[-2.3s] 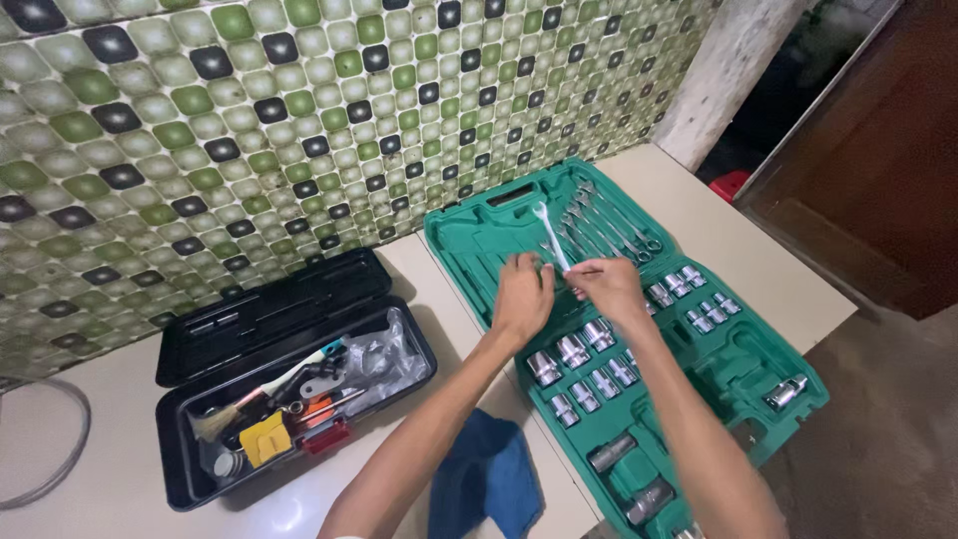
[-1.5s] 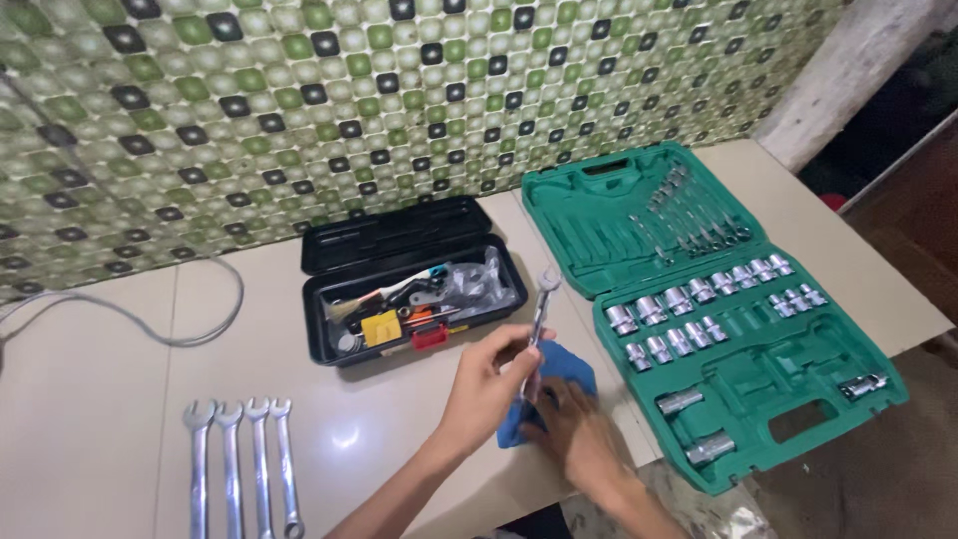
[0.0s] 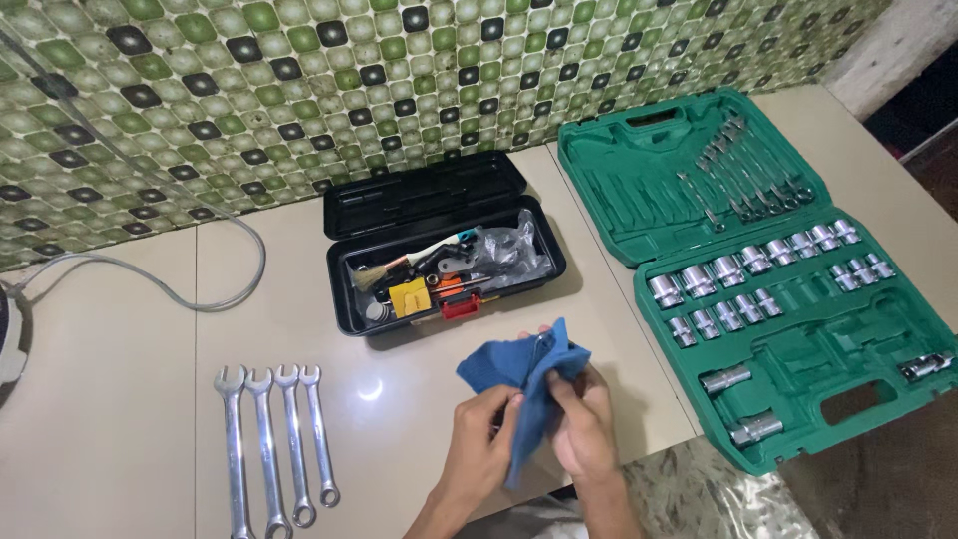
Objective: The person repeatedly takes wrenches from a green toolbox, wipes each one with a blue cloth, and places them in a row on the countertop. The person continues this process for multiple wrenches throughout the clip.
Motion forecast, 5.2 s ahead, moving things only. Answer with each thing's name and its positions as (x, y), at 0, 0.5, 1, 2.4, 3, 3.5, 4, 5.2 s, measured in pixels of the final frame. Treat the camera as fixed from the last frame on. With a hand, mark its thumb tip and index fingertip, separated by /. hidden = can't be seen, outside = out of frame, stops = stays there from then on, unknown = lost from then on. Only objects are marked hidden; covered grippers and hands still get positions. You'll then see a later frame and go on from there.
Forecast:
blue cloth: (527, 382) (564, 369) (548, 387) (542, 410) (533, 429) (584, 388) (582, 380) (582, 380)
medium silver combination wrench: (533, 364) (528, 406) (536, 375) (528, 398) (504, 386) (468, 377) (464, 386) (367, 418)
left hand: (519, 400)/(522, 408) (523, 414)/(524, 418) (520, 404)/(519, 412) (530, 386)/(535, 375) (471, 355)/(482, 352) (427, 355)/(438, 350) (434, 349)/(446, 345) (365, 424)/(350, 423)
right hand: (558, 372)/(551, 345) (611, 336)/(586, 326) (562, 368)/(526, 357) (546, 393)/(530, 419) (523, 409)/(528, 432) (570, 369)/(579, 340) (508, 445)/(512, 429) (377, 498)/(376, 483)

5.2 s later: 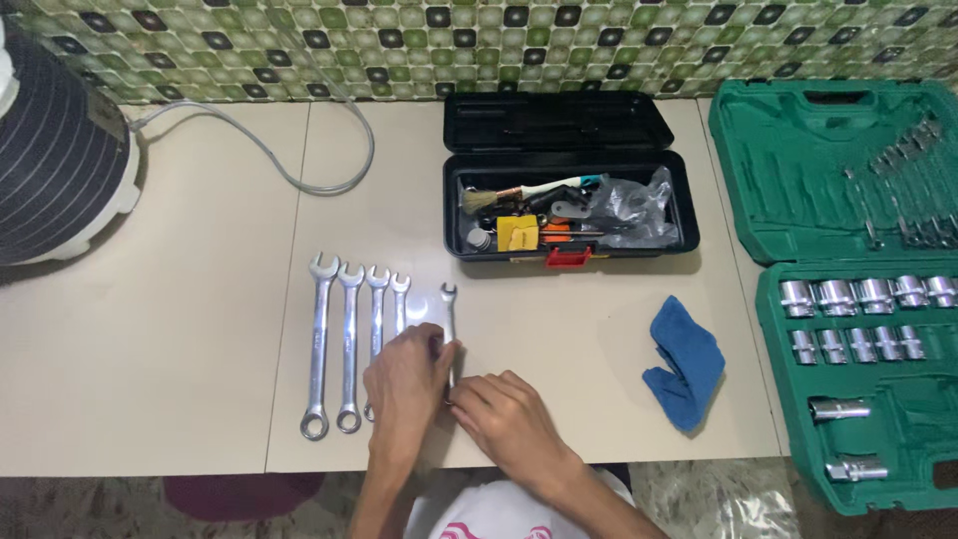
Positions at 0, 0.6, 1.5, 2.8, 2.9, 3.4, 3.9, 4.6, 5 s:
blue cloth: (686, 364) (686, 364) (686, 364) (687, 377) (672, 384) (677, 402) (654, 384) (650, 359) (650, 359)
medium silver combination wrench: (451, 338) (422, 331) (417, 337) stops
smaller silver combination wrench: (862, 208) (862, 208) (862, 208) (862, 208) (862, 208) (862, 208) (862, 208) (849, 200) (845, 192)
left hand: (454, 343)/(438, 338) (427, 341)/(409, 336) (439, 341)/(413, 318) (734, 343)/(756, 297) (739, 345)/(761, 299) (723, 337)/(739, 324) (723, 334)/(738, 311) (849, 225)/(850, 208) (851, 223)/(858, 205)
right hand: (456, 415)/(458, 401) (435, 409)/(433, 396) (486, 415)/(483, 397) (767, 414)/(753, 345) (734, 404)/(733, 358) (741, 385)/(757, 352) (817, 322)/(817, 310) (857, 227)/(862, 227) (849, 223)/(859, 224)

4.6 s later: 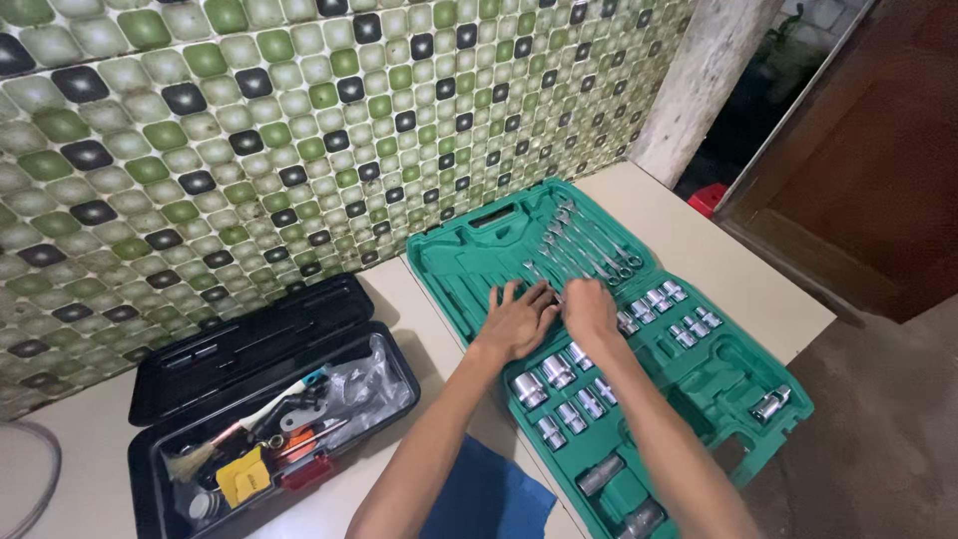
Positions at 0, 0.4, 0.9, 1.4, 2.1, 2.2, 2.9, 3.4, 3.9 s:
blue cloth: (491, 497) (491, 497) (491, 497) outside (488, 487) (481, 496) (498, 483) (464, 506) outside
smaller silver combination wrench: (548, 287) (543, 282) (529, 299) (458, 424) outside outside outside outside outside
left hand: (551, 312)/(551, 294) (551, 309)/(554, 290) (521, 299)/(536, 302) (449, 425)/(458, 404) outside outside outside outside outside
right hand: (566, 303)/(569, 302) (560, 302)/(567, 300) (540, 335)/(537, 333) outside/(455, 489) (485, 529)/(472, 503) (474, 535)/(464, 516) (525, 494)/(486, 474) (464, 527)/(448, 531) outside

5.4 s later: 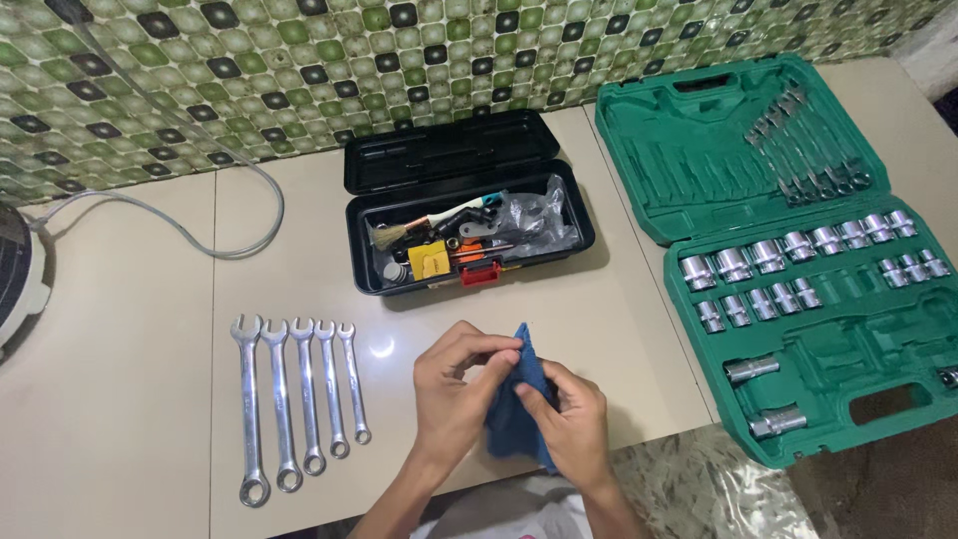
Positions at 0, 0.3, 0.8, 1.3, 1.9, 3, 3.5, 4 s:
blue cloth: (518, 407) (535, 416) (532, 430) (542, 425) (535, 417) (616, 381) stops
smaller silver combination wrench: (518, 359) (524, 364) (504, 360) (515, 365) (516, 357) (481, 368) (481, 375) (448, 373)
left hand: (514, 355)/(517, 338) (522, 364)/(525, 344) (475, 333)/(479, 321) (494, 342)/(496, 332) (496, 346)/(495, 336) (460, 324)/(461, 317) (456, 347)/(457, 327) (429, 374)/(423, 349)
right hand: (520, 386)/(520, 365) (529, 379)/(523, 376) (535, 399)/(537, 393) (536, 392)/(531, 384) (535, 391)/(533, 376) (511, 428)/(510, 415) (505, 433)/(505, 419) (459, 433)/(457, 417)

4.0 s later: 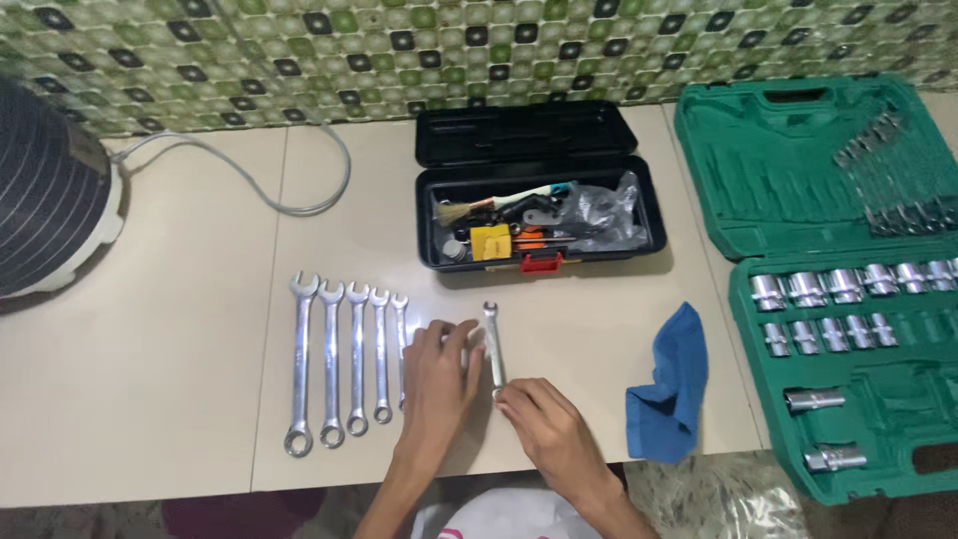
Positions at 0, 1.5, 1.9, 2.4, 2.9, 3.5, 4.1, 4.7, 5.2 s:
blue cloth: (671, 386) (671, 386) (680, 373) (609, 369) (607, 356) (580, 350) stops
smaller silver combination wrench: (494, 352) (424, 349) stops
smallest silver combination wrench: (858, 195) (858, 195) (858, 195) (858, 195) (858, 195) (858, 195) (849, 179) (846, 170) (852, 162)
left hand: (477, 351)/(473, 325) (501, 383)/(504, 367) (632, 423)/(636, 376) (626, 373)/(623, 365) (593, 348)/(593, 305) (793, 322)/(802, 278) (829, 224)/(835, 195) (820, 222)/(842, 196) (822, 182)/(817, 174)
right hand: (502, 412)/(502, 396) (517, 414)/(515, 392) (669, 386)/(726, 355) (639, 407)/(644, 365) (676, 378)/(684, 357) (840, 291)/(835, 283) (851, 216)/(864, 211) (842, 209)/(857, 209) (844, 200)/(844, 197)

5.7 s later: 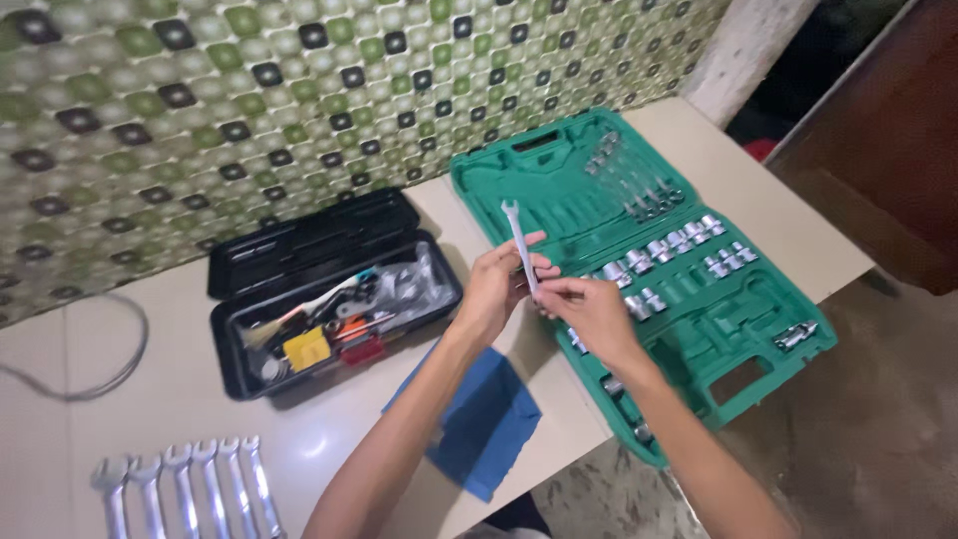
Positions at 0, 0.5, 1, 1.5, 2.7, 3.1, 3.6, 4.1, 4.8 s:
blue cloth: (476, 419) (489, 407) (534, 377) (525, 395) (524, 419) (491, 431) (466, 479) (477, 441) (493, 420)
smallest silver combination wrench: (522, 250) (473, 333) (491, 375) (484, 434) (476, 456) (455, 432) (419, 416) (396, 448) (370, 466)
left hand: (520, 252)/(538, 233) (473, 354)/(483, 329) (476, 402)/(480, 385) (494, 443)/(495, 433) (459, 451)/(460, 447) (457, 435)/(446, 422) (399, 414)/(397, 409) (379, 419)/(385, 408) (354, 430)/(351, 418)
right hand: (544, 296)/(538, 293) (463, 436)/(458, 385) (536, 379)/(503, 370) (525, 384)/(515, 382) (537, 399)/(505, 394) (494, 427)/(473, 423) (461, 467)/(453, 463) (497, 419)/(487, 433) (399, 524)/(400, 509)

